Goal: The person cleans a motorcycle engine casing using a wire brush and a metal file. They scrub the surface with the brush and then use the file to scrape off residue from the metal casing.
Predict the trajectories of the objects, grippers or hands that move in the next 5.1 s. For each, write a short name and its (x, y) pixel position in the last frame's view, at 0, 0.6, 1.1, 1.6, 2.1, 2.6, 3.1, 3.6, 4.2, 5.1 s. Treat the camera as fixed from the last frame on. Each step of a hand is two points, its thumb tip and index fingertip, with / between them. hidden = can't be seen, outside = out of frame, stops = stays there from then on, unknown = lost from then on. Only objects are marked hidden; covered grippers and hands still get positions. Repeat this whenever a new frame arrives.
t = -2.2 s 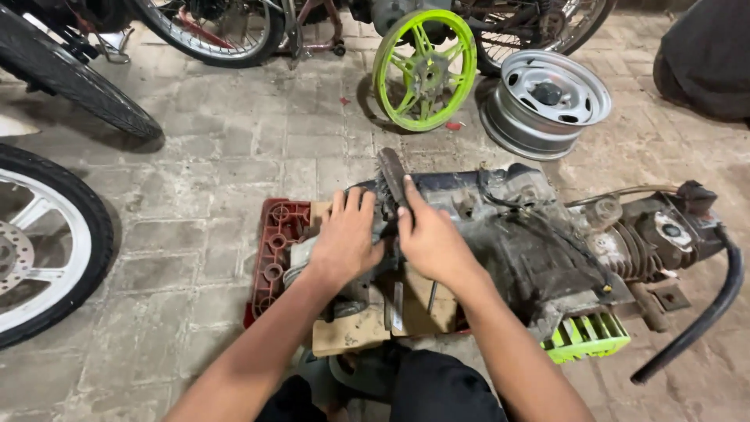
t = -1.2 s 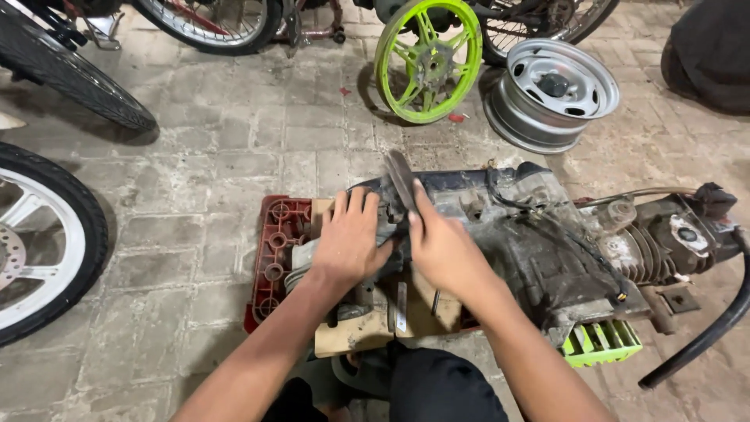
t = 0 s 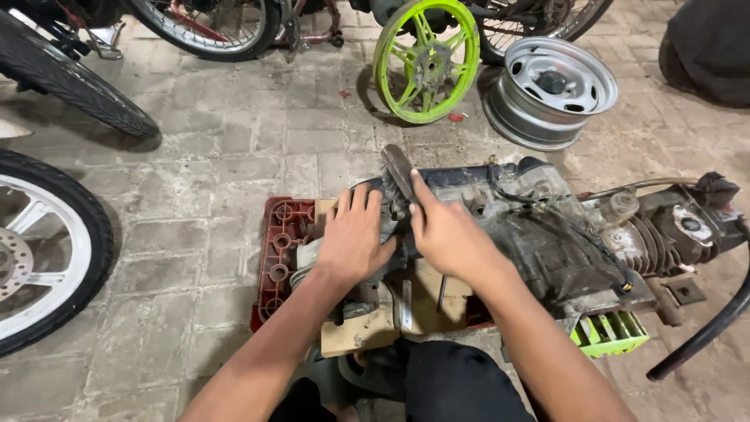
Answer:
wooden-handled wire brush: (403, 178) (407, 178) (412, 182) (418, 196) (423, 209) (433, 221) (434, 223) (428, 212) (440, 212) (413, 174)
right hand: (419, 212)/(414, 179) (422, 208)/(415, 174) (425, 208)/(422, 178) (426, 231)/(424, 192) (438, 248)/(435, 209) (448, 271)/(452, 219) (454, 265)/(448, 223) (441, 254)/(437, 211) (458, 258)/(451, 213) (428, 205)/(424, 171)

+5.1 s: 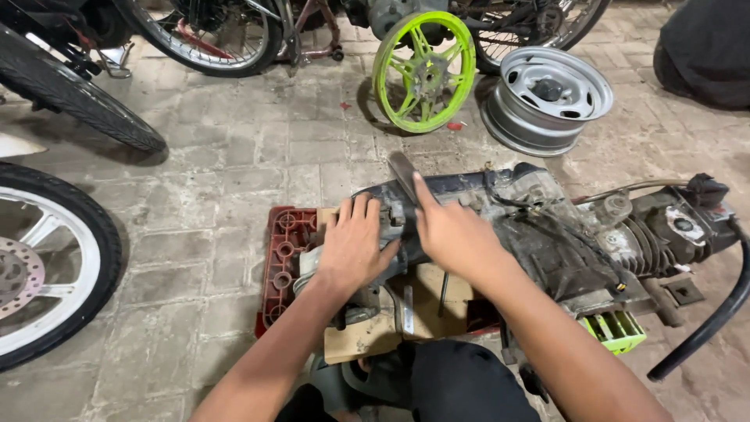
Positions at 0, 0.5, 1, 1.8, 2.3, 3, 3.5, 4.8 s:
wooden-handled wire brush: (408, 183) (417, 201) (437, 218) (424, 194) (427, 211) (406, 209) (426, 226) (423, 225)
right hand: (423, 212)/(418, 179) (430, 236)/(426, 195) (453, 263)/(457, 214) (439, 227)/(437, 190) (449, 252)/(441, 210) (426, 245)/(419, 208) (453, 267)/(441, 228) (452, 265)/(438, 226)

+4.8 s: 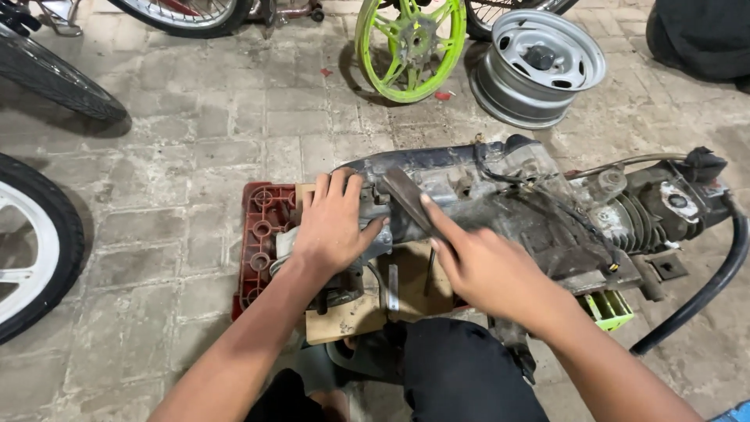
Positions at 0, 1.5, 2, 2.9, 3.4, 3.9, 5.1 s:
wooden-handled wire brush: (412, 203) (389, 167) (392, 175) (390, 178) (393, 168) (390, 173) (385, 171)
right hand: (443, 245)/(428, 203) (407, 197)/(400, 163) (405, 210)/(402, 171) (406, 217)/(401, 177) (420, 202)/(407, 164) (420, 206)/(400, 168) (411, 208)/(396, 171)

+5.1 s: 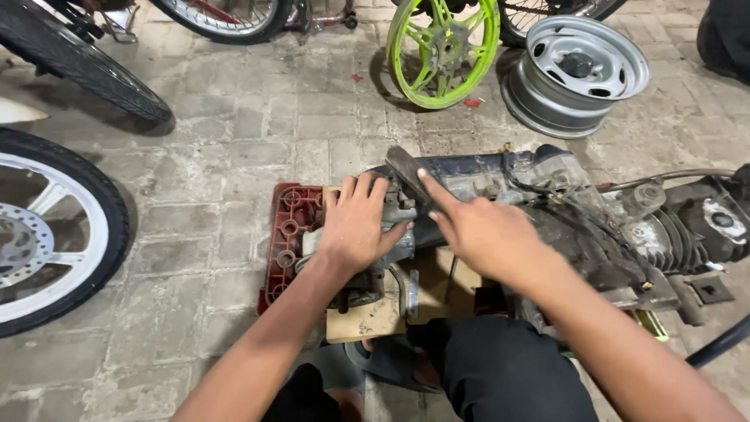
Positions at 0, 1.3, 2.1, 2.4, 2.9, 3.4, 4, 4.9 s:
wooden-handled wire brush: (412, 177) (412, 174) (423, 190) (418, 179) (453, 205) (445, 195) (453, 199) (430, 203)
right hand: (437, 215)/(424, 178) (437, 215)/(424, 172) (448, 235)/(435, 186) (444, 212)/(431, 172) (480, 247)/(471, 204) (468, 242)/(461, 192) (482, 245)/(469, 198) (463, 246)/(444, 201)

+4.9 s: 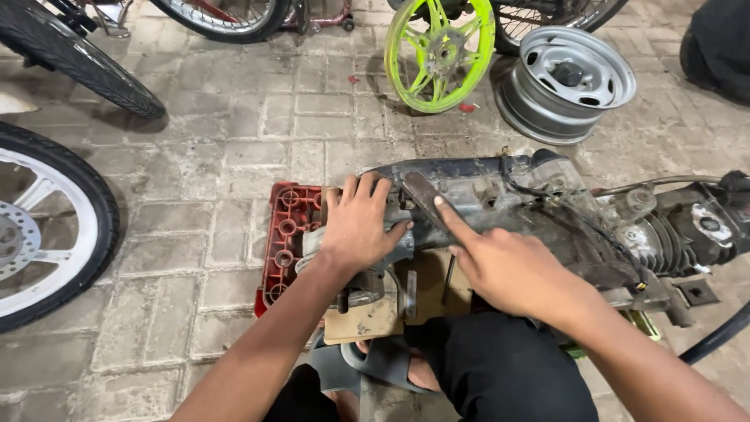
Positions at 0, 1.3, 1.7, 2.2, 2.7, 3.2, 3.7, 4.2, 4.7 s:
wooden-handled wire brush: (430, 203) (441, 207) (455, 209) (444, 187) (425, 173) (434, 191) (471, 206) (480, 198) (458, 196)
right hand: (463, 246)/(444, 201) (477, 246)/(460, 207) (487, 252)/(475, 214) (472, 231)/(456, 186) (458, 213)/(438, 167) (473, 229)/(444, 186) (510, 242)/(482, 198) (524, 232)/(491, 193) (491, 229)/(473, 196)

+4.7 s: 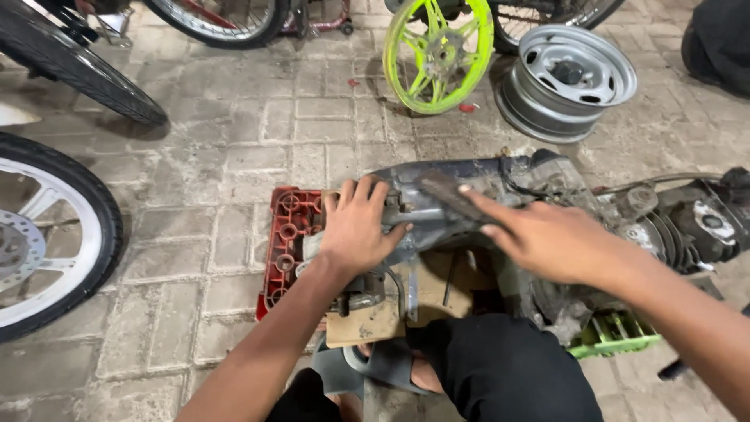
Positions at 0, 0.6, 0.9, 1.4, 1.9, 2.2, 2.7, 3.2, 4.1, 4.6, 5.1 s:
wooden-handled wire brush: (457, 199) (467, 201) (423, 195) (466, 209) (470, 206) (423, 198) (436, 204) (451, 205) (454, 204) (430, 189) (420, 192)
right hand: (490, 231)/(472, 198) (502, 225)/(484, 198) (453, 227)/(431, 190) (503, 247)/(483, 207) (512, 245)/(485, 200) (461, 236)/(435, 194) (471, 239)/(444, 197) (487, 239)/(463, 204) (490, 242)/(470, 205) (461, 225)/(441, 188) (454, 230)/(434, 190)

